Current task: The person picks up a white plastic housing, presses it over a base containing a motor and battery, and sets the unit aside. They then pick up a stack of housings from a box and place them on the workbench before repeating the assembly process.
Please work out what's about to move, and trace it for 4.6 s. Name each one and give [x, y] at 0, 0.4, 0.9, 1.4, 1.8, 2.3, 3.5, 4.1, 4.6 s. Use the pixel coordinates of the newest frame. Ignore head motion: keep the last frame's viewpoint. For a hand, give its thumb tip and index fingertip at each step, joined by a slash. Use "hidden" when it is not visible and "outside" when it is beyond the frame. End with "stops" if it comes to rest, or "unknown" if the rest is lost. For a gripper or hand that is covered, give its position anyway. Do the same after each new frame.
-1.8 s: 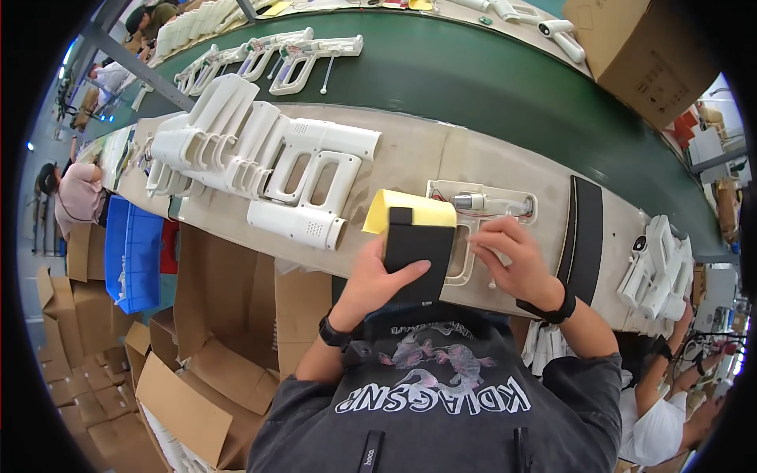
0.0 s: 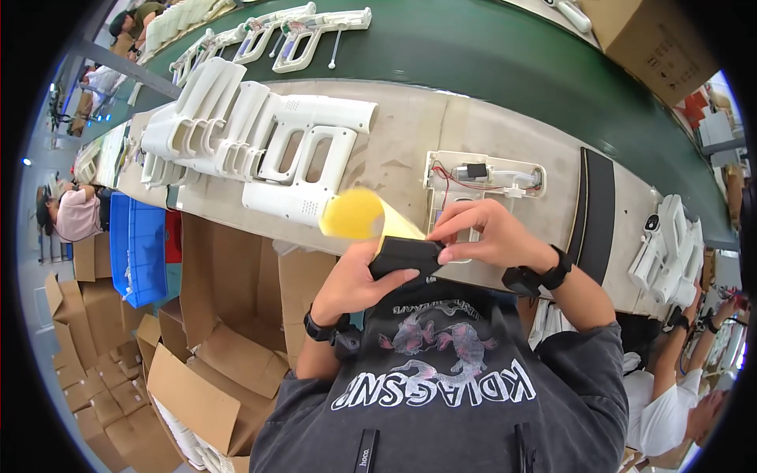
black foam pad sheet on yellow backing: [388, 240] [364, 219] [375, 186] [396, 179] stops
white plastic housing: [297, 189] [297, 189] [297, 189] [281, 196] [355, 187] [474, 186] [482, 181] [613, 218] [692, 264]
small black foam pad: [434, 247] [446, 229] [439, 227] [439, 227] hidden hidden hidden hidden hidden
left hand: [410, 271]/[412, 243] [379, 227]/[354, 186] [375, 197]/[347, 162] [335, 189]/[323, 170] [362, 271]/[387, 241] [416, 235]/[447, 223] [441, 195]/[452, 147] [505, 168]/[519, 134] [462, 148]/[473, 126]
right hand: [444, 261]/[429, 237] [465, 224]/[447, 216] [486, 220]/[455, 212] [482, 228]/[464, 225] [517, 172]/[498, 133] [536, 195]/[527, 147] [524, 194]/[526, 162] [640, 263]/[633, 242] [684, 290]/[677, 288]

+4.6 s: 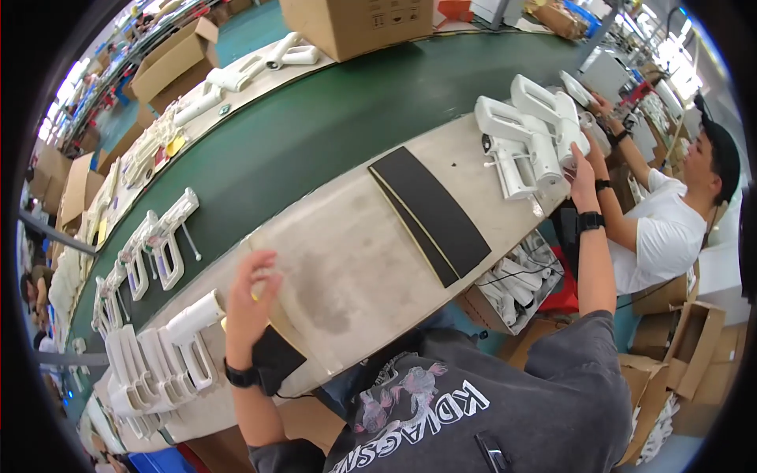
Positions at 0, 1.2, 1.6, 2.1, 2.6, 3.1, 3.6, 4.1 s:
black foam pad sheet on yellow backing: [272, 349] [272, 349] [272, 349] [272, 349] [258, 347] [280, 366] [255, 345] [247, 338]
white base with motor and battery: [172, 231] [184, 219] [229, 207] [317, 265] [307, 273] [307, 273] [307, 273] [321, 263]
small black foam pad: hidden hidden hidden hidden hidden [302, 361] [325, 227] [376, 208]
left hand: [277, 274]/[271, 251] [196, 242]/[163, 255] [239, 249]/[194, 252] [344, 309]/[295, 309] [282, 349]/[259, 343] [315, 387]/[300, 366] [263, 355]/[234, 347] [317, 263]/[313, 248]
right hand: [575, 144]/[570, 149] [425, 271]/[411, 262] [402, 284]/[385, 274] [393, 304]/[375, 297] [308, 329]/[291, 326] [317, 366]/[296, 356] [330, 238]/[323, 220] [371, 222]/[374, 208]

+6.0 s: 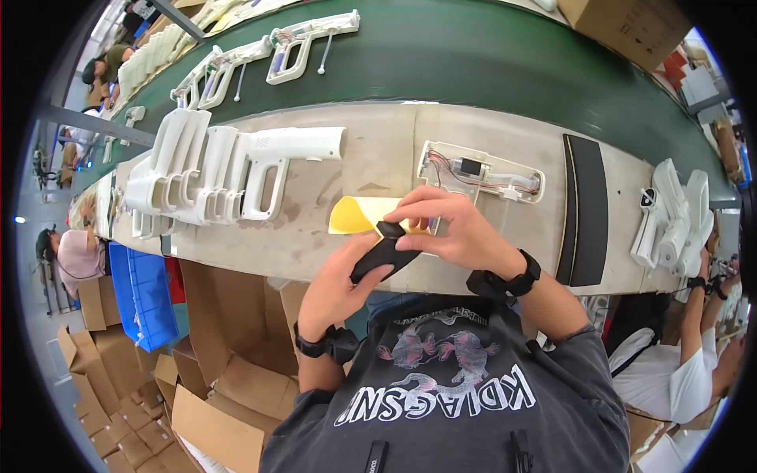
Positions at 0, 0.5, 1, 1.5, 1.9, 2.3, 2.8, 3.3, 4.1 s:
black foam pad sheet on yellow backing: [376, 239] [355, 213] [338, 185] stops
white plastic housing: [286, 150] [286, 150] [298, 147] [295, 137] [442, 136] [481, 170] [476, 176] [475, 175] [606, 220]
small black foam pad: [389, 229] [434, 214] [434, 215] [434, 215] [434, 215] hidden hidden hidden hidden
left hand: [387, 271]/[383, 239] [354, 232]/[329, 199] [296, 184]/[263, 166] [299, 178]/[257, 165] [423, 198]/[375, 146] [451, 177]/[449, 122] [451, 184]/[455, 141] [447, 189]/[450, 146] [543, 175]/[557, 131]
right hand: [404, 246]/[389, 219] [453, 217]/[429, 211] [479, 212]/[455, 204] [477, 196]/[458, 183] [507, 179]/[512, 118] [530, 199]/[536, 147] [521, 201]/[520, 156] [523, 182]/[526, 149] [639, 270]/[627, 244]

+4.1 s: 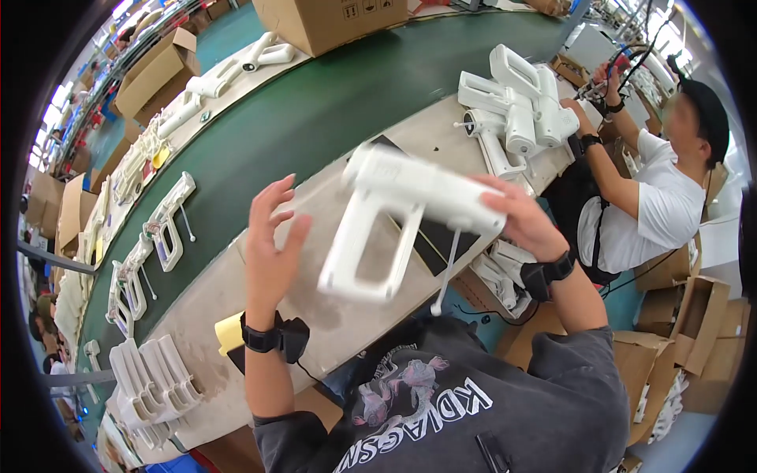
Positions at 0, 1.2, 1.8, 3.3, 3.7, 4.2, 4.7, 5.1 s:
black foam pad sheet on yellow backing: [234, 339] [258, 341] [266, 376] [289, 353] [255, 344] [240, 336] stops
white plastic housing: [406, 201] [442, 136] stops
white base with motor and battery: [168, 216] [168, 216] [177, 205] [284, 285] [284, 285] [300, 271] stops
small black foam pad: hidden hidden hidden [293, 317] [295, 214] [313, 203] stops
left hand: [317, 231]/[301, 190] [264, 344]/[223, 348] [273, 380]/[258, 384] [307, 374]/[290, 365] [263, 368]/[235, 357] [297, 273]/[291, 259] [295, 274]/[293, 260] [293, 281]/[284, 266]
right hand: [481, 200]/[459, 188] [327, 238]/[316, 231] [201, 230]/[199, 229] [306, 320]/[285, 317] [301, 218]/[293, 209] [315, 213]/[310, 201] [316, 209]/[313, 199] [313, 208]/[309, 194]

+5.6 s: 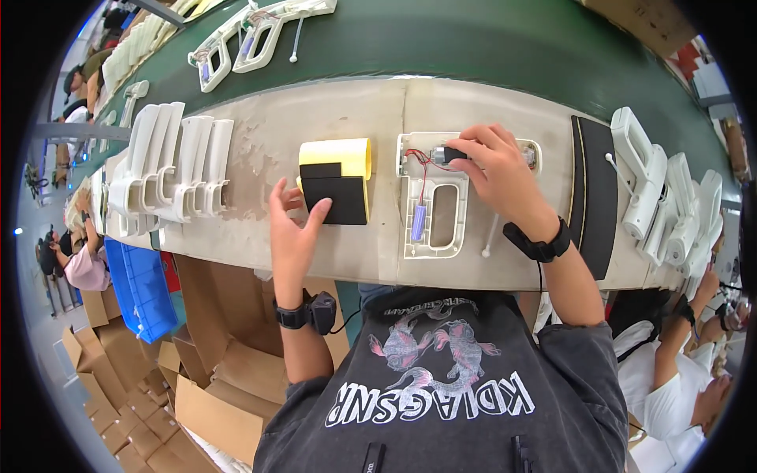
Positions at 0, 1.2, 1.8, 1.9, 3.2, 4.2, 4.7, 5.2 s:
black foam pad sheet on yellow backing: [335, 182] [323, 253] [329, 181] stops
white plastic housing: hidden hidden hidden hidden [440, 160] [463, 163] stops
small black foam pad: [331, 170] [424, 218] [427, 220] [427, 220] hidden hidden hidden hidden
left hand: [324, 200]/[280, 179] [325, 268]/[298, 221] [277, 212]/[250, 192] [220, 188]/[189, 176] [382, 247]/[406, 242] [434, 178]/[440, 130] stops
right hand: [458, 163]/[451, 144] [452, 216]/[421, 207] [475, 201]/[448, 183] [492, 186]/[469, 171] [524, 166]/[505, 109] [519, 183]/[509, 134] stops

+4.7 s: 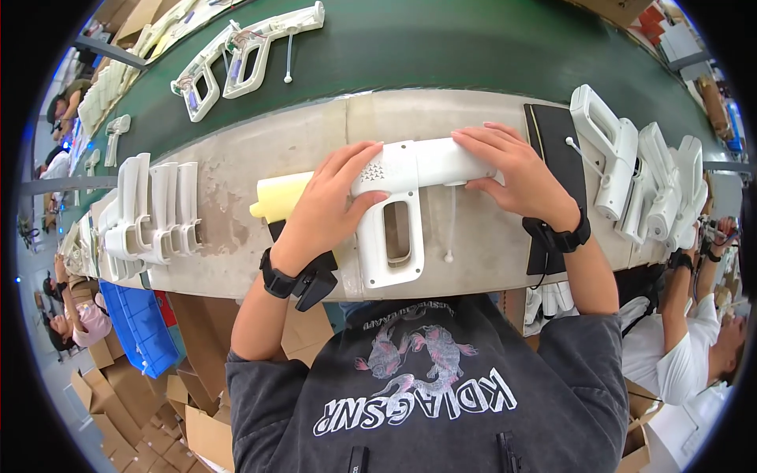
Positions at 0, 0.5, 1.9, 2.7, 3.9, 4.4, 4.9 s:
white plastic housing: [410, 174] [412, 171] [571, 165] [629, 150] hidden hidden hidden
stack of white plastic housings: hidden hidden hidden hidden [282, 334] [313, 321] [311, 307]
left hand: [381, 195]/[379, 147] [382, 191]/[383, 144] [464, 165]/[491, 111] [334, 226]/[334, 203] [306, 328]/[304, 332] [310, 329]/[315, 337] [317, 314]/[329, 320]
right hand: [476, 183]/[455, 134] [479, 179]/[455, 130] [613, 226]/[592, 211] [621, 208]/[635, 198] [264, 305]/[266, 302] [303, 310]/[318, 304] [301, 305]/[314, 307]

